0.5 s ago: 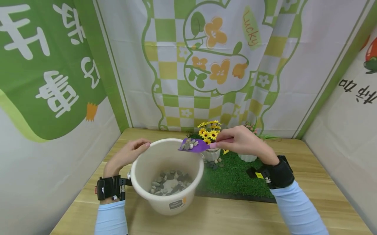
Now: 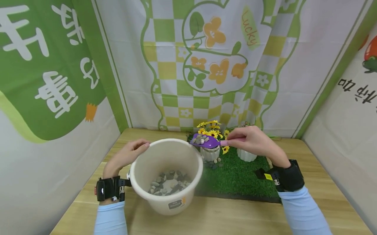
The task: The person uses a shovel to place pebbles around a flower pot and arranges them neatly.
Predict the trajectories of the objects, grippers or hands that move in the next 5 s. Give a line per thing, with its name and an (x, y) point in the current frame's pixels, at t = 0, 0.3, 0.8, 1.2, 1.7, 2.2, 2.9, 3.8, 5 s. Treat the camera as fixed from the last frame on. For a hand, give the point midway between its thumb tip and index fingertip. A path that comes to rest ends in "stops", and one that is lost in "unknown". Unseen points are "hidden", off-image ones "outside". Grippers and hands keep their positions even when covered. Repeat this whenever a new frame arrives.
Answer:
purple shovel with pink handle: (214, 143) (221, 144) (230, 146) (238, 147) (245, 151) (249, 156) (250, 160) (242, 162) (242, 161)
scoopful of small pebbles: (201, 140) (207, 140) (217, 141) (224, 143) (232, 146) (236, 151) (238, 155) (232, 158) (221, 161)
right hand: (221, 143) (228, 144) (237, 146) (244, 149) (250, 152) (253, 157) (253, 160) (245, 162) (245, 160)

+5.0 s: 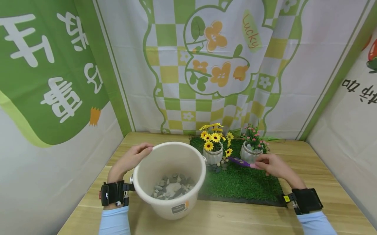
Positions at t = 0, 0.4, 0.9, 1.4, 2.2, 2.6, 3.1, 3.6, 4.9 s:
purple shovel with pink handle: (245, 164) (245, 164) (246, 162) (246, 159) (249, 153) (251, 152) (250, 151) (249, 148) (226, 143)
right hand: (248, 163) (249, 160) (250, 159) (251, 156) (254, 153) (257, 152) (256, 150) (255, 149) (238, 142)

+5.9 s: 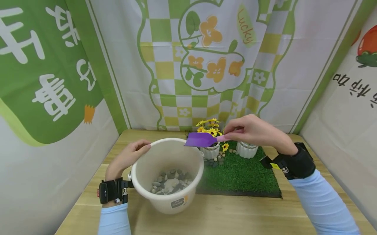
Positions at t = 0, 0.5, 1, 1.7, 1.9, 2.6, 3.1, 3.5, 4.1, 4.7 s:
purple shovel with pink handle: (209, 140) (202, 145) (189, 151) (185, 158) (183, 160) (180, 168) (178, 171) (180, 174) (181, 184) (181, 186)
right hand: (219, 139) (212, 141) (195, 148) (187, 153) (185, 155) (180, 161) (178, 163) (181, 167) (181, 175) (179, 178)

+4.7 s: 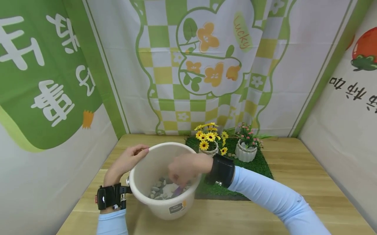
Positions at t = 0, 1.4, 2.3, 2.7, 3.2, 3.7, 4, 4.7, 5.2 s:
purple shovel with pink handle: (179, 191) (174, 189) (167, 188) (166, 187) (164, 185) (165, 179) (164, 177) (167, 171) (166, 172)
scoopful of small pebbles: hidden hidden hidden hidden (155, 190) (152, 184) (151, 182) (152, 175) (152, 174)
right hand: (178, 182) (178, 181) (168, 185) (166, 185) (164, 181) (166, 175) (167, 173) (170, 167) (168, 166)

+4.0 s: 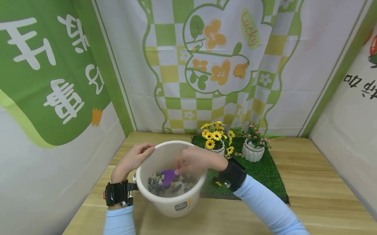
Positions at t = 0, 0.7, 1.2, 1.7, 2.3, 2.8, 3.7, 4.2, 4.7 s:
purple shovel with pink handle: (170, 175) (173, 170) (172, 170) (173, 168) (179, 161) (189, 155) (216, 146) (234, 144) (254, 142)
scoopful of small pebbles: (157, 180) (158, 173) (158, 172) (158, 170) (165, 163) (174, 157) (201, 145) (218, 141) (239, 138)
right hand: (172, 171) (176, 165) (174, 164) (176, 163) (185, 158) (196, 155) (225, 146) (243, 145) (261, 145)

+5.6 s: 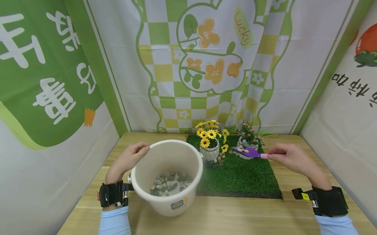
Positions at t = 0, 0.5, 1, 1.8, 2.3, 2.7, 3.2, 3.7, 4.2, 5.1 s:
purple shovel with pink handle: (254, 154) (255, 159) (256, 161) (257, 165) (259, 165) (264, 165) (268, 164) (267, 165) (265, 161) (278, 154)
scoopful of small pebbles: (242, 150) (243, 154) (245, 156) (243, 159) stops
right hand: (259, 155) (259, 159) (260, 161) (262, 162) (264, 162) (270, 162) (272, 163) (271, 164) (267, 158) (280, 157)

